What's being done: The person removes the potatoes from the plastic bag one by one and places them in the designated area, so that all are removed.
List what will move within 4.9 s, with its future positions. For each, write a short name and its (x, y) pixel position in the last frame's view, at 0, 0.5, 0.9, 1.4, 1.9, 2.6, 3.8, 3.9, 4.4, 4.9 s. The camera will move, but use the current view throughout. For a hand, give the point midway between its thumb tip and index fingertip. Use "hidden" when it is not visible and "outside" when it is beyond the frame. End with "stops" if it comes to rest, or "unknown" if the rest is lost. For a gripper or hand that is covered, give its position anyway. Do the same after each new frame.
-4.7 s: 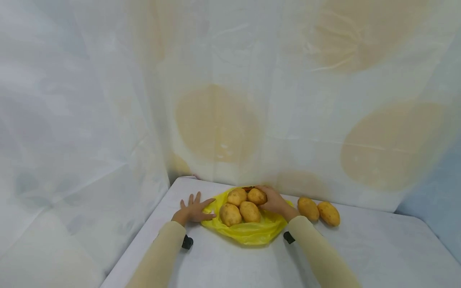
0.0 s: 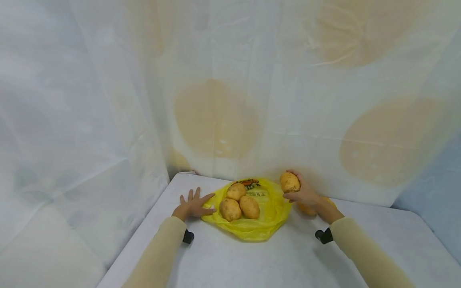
potato with dark blemishes: (290, 182) (305, 182) (317, 179) (334, 183) (343, 190) (353, 200) (347, 211) stops
right hand: (286, 183) (301, 182) (313, 180) (329, 183) (338, 190) (352, 198) (348, 204) (348, 204) (348, 205) (355, 202)

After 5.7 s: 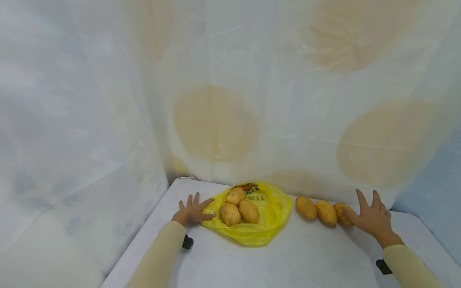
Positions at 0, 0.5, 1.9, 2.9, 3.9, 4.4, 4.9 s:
right hand: (351, 199) (335, 191) (302, 194) (279, 198) (260, 204) (254, 205) (249, 207)

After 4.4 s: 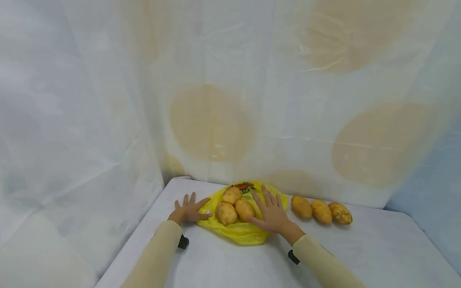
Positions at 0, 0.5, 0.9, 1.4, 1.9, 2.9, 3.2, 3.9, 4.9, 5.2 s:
smooth oval potato: (245, 210) (245, 210) (245, 210) (243, 209) (243, 212) (249, 208) (246, 207) (255, 202) (263, 204) (268, 204)
right hand: (250, 204) (246, 207) (244, 208) (240, 209) (239, 213) (245, 209) (244, 208) (251, 203) (259, 204) (264, 204)

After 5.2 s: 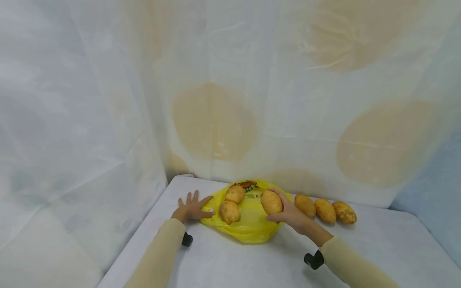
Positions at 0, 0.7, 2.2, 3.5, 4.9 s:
smooth oval potato: (272, 202) (277, 206) (298, 221) (305, 225) (300, 226)
right hand: (267, 202) (274, 206) (295, 219) (303, 225) (303, 224)

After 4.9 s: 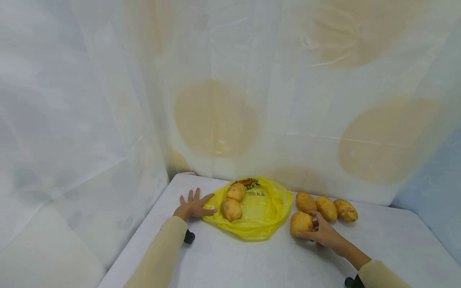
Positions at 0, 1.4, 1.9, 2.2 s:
right hand: (304, 222) (321, 209) (311, 197) (304, 191)

